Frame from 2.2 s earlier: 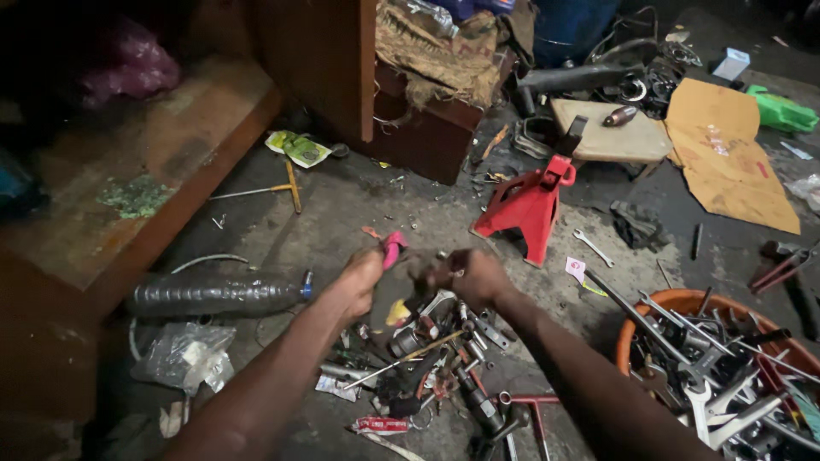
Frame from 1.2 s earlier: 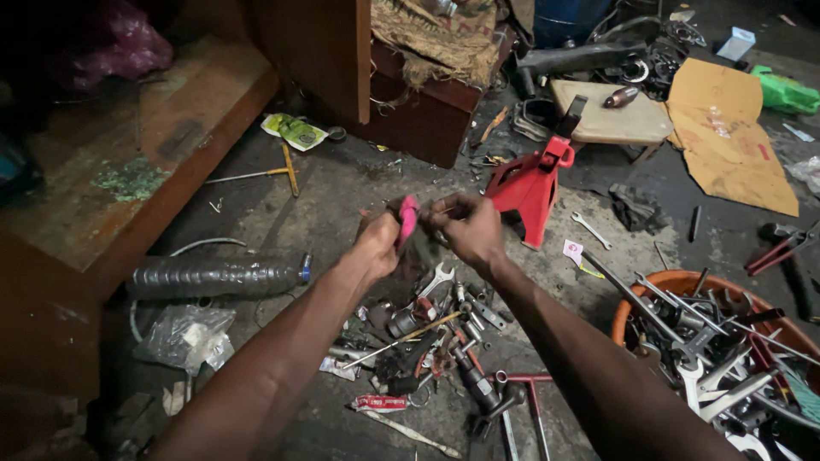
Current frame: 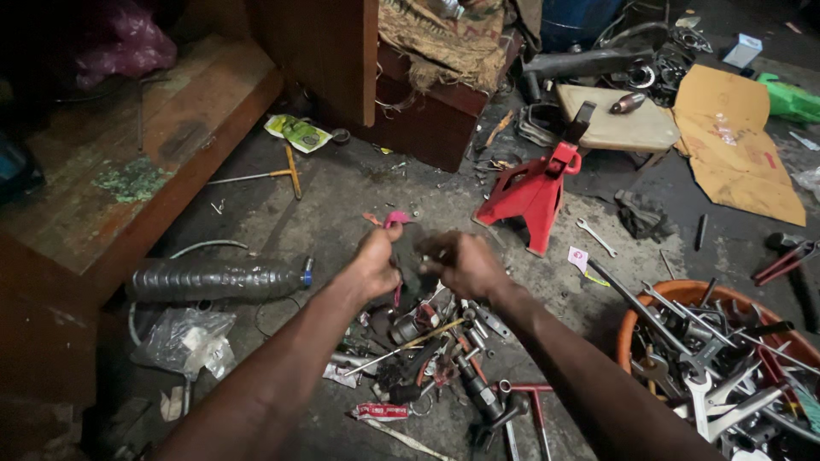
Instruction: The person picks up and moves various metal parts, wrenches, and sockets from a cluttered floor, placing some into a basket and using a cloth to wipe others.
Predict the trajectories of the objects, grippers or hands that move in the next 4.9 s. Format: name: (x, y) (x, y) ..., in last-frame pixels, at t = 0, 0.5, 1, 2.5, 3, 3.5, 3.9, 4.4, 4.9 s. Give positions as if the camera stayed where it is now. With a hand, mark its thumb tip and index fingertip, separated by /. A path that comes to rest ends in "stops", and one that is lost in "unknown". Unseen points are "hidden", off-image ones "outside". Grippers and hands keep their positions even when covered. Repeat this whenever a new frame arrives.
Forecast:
dirty pink and dark cloth: (404, 246) (389, 250) (411, 238) (361, 253) (391, 263) (414, 264) (403, 262) (416, 259) (415, 262)
small dark metal tool: (429, 254) (557, 255) (598, 267) hidden hidden hidden hidden hidden hidden
shiny metal socket: hidden hidden hidden (461, 293) (450, 244) (420, 244) (406, 256) (417, 253) (428, 249)
left hand: (400, 224)/(425, 231) (382, 216)/(408, 226) (380, 194)/(412, 200) (346, 229)/(364, 224) (380, 240)/(400, 245) (414, 242)/(438, 252) (401, 249)/(419, 255) (425, 245)/(435, 254) (423, 247)/(431, 263)
right hand: (423, 270)/(419, 249) (549, 263)/(553, 256) (612, 276)/(609, 274) (456, 286)/(473, 284) (466, 245)/(446, 245) (445, 276)/(434, 259) (450, 254)/(443, 254) (429, 242)/(429, 243) (432, 252)/(427, 243)

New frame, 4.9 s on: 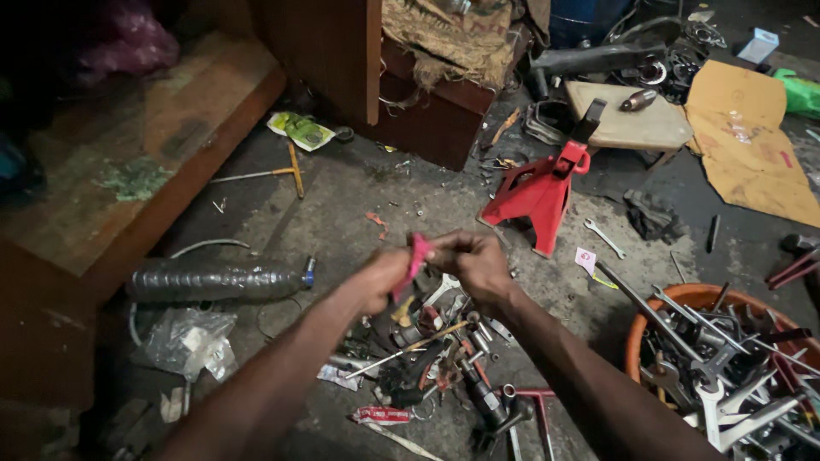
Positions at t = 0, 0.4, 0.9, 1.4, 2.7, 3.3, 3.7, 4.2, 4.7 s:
dirty pink and dark cloth: (415, 266) (409, 269) (405, 265) (360, 253) (320, 250) (327, 253) (394, 261) (391, 255) (389, 264)
shiny metal socket: (429, 253) (438, 250) (424, 247) (563, 269) hidden hidden hidden hidden hidden
large silver open-end wrench: (437, 292) (437, 292) (437, 292) (437, 292) (409, 293) (428, 261) (414, 249) (385, 227) (381, 229)
left hand: (424, 251)/(432, 267) (414, 254)/(427, 264) (408, 251)/(418, 244) (351, 224)/(371, 231) (309, 230)/(313, 242) (317, 230)/(320, 244) (413, 251)/(412, 254) (400, 250)/(399, 257) (397, 253)/(400, 248)
right hand: (433, 256)/(428, 247) (445, 246)/(436, 232) (418, 250)/(413, 241) (564, 264)/(554, 267) (441, 285)/(434, 280) (466, 268)/(467, 264) (417, 263)/(403, 256) (412, 265)/(420, 262) (410, 265)/(409, 260)

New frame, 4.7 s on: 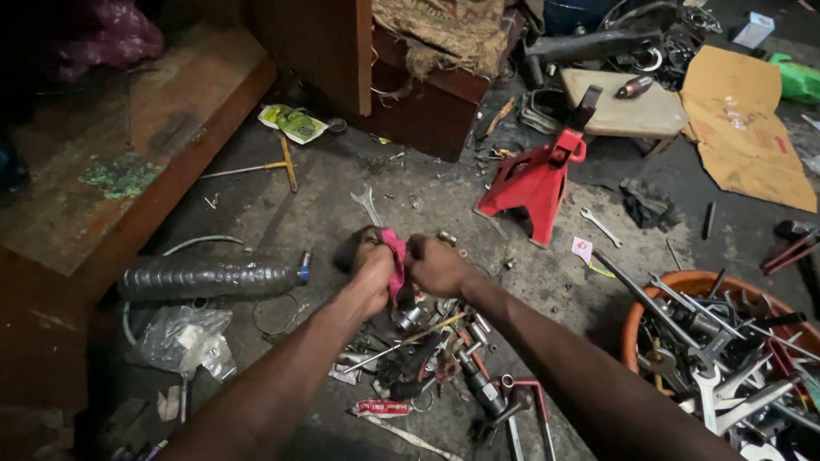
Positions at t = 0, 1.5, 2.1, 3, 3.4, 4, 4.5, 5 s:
dirty pink and dark cloth: (387, 257) (344, 238) (361, 254) (395, 254) (400, 273) (381, 237) (425, 235) (403, 255)
large silver open-end wrench: (377, 223) (379, 260) (409, 213) (377, 207) (397, 233) (364, 212) (338, 210) (362, 212)
left hand: (395, 247)/(397, 242) (320, 219)/(333, 219) (347, 230)/(369, 236) (383, 223)/(387, 226) (389, 251)/(396, 249) (351, 192)/(363, 198) (304, 188)/(313, 188) (347, 189)/(354, 196)
right hand: (408, 259)/(407, 253) (416, 278)/(410, 269) (449, 248)/(440, 252) (423, 248)/(404, 237) (400, 263)/(393, 263) (399, 234)/(400, 235) (464, 232)/(468, 221) (403, 255)/(394, 237)

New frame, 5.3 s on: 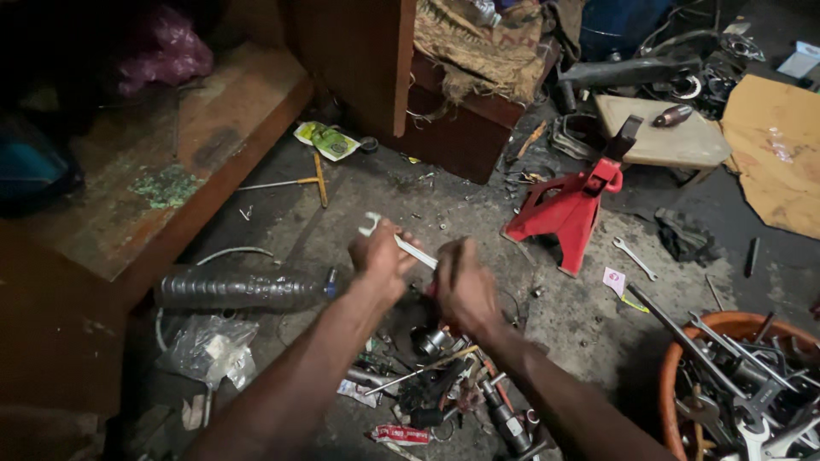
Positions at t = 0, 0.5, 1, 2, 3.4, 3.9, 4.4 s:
dirty pink and dark cloth: (438, 292) (449, 291) (451, 318) (446, 311) (541, 328) (459, 326) (460, 332)
large silver open-end wrench: (409, 247) (420, 250) (412, 275) (385, 253) hidden hidden hidden
left hand: (389, 221)/(397, 228) (397, 229)/(403, 233) (383, 244)/(389, 239) (369, 230)/(372, 233) (413, 302)/(416, 305) (375, 365)/(389, 357) (389, 354)/(401, 346)
right hand: (444, 258)/(451, 253) (459, 254)/(453, 239) (453, 297)/(434, 260) (455, 297)/(429, 287) (543, 290)/(534, 280) (460, 345)/(459, 332) (457, 342)/(453, 332)

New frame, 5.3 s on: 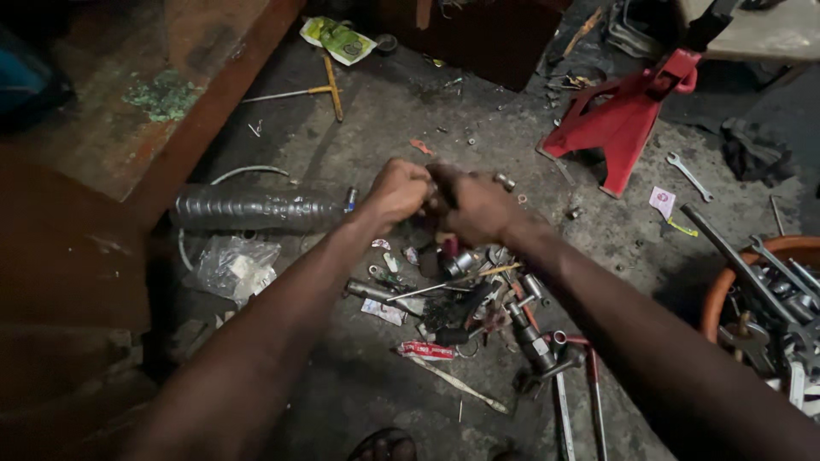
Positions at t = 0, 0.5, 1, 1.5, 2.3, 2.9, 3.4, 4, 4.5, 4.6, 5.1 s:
dirty pink and dark cloth: (443, 216) (470, 211) (513, 206) (471, 211) (433, 206) (433, 209) (426, 205) (426, 250) (408, 220) (395, 204) (352, 157)
small dark wrench: (429, 190) (450, 192) (457, 192) (463, 192) (407, 179) (397, 175) (391, 177) (417, 197) (576, 219) (608, 231) hidden
left hand: (432, 187)/(436, 194) (446, 177)/(437, 182) (430, 172)/(433, 176) (466, 196)/(467, 207) (419, 170)/(415, 183) (401, 150)/(407, 147) (383, 153)/(385, 153) (417, 169)/(417, 176) (393, 185)/(409, 192) (363, 175)/(387, 182) (318, 146)/(348, 126)
right hand: (442, 217)/(431, 173) (460, 199)/(463, 183) (532, 187)/(542, 173) (471, 177)/(504, 150) (429, 168)/(427, 174) (443, 191)/(432, 175) (424, 181)/(420, 172) (442, 201)/(427, 221) (580, 221)/(580, 224) (611, 268)/(598, 242) (560, 251)/(563, 242)

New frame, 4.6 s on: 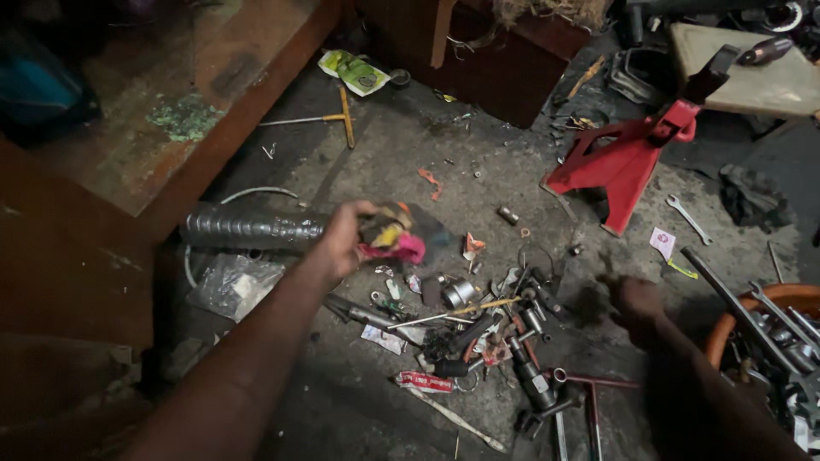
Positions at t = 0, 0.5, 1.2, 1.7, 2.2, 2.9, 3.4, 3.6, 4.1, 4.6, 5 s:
dirty pink and dark cloth: (398, 234) (358, 188) (379, 217) (380, 218) (387, 211) (413, 229) (401, 238) (392, 237) (391, 238) (383, 221) (424, 260)
small dark wrench: (607, 266) hidden hidden hidden (589, 299) (589, 299) (589, 299) (589, 299) (589, 299) hidden hidden
medium silver open-end wrench: hidden hidden (497, 289) (500, 286) (482, 185) (429, 239) (412, 244) (418, 247) (450, 249) (473, 237) (450, 236)
left hand: (368, 205)/(391, 213) (326, 177)/(355, 159) (352, 194)/(375, 190) (357, 189)/(381, 188) (368, 189)/(394, 194) (414, 197)/(423, 201) (379, 205)/(390, 206) (394, 198)/(397, 201) (417, 239)/(411, 225) (359, 196)/(358, 190) (429, 223)/(430, 233)
right hand: (611, 303)/(597, 276) (560, 284)/(563, 275) (497, 274)/(504, 266) (511, 278)/(512, 274) (523, 205)/(517, 211) (439, 244)/(432, 252) (417, 252)/(411, 256) (435, 254)/(430, 261) (469, 249)/(466, 259) (493, 234)/(500, 238) (482, 239)/(468, 231)

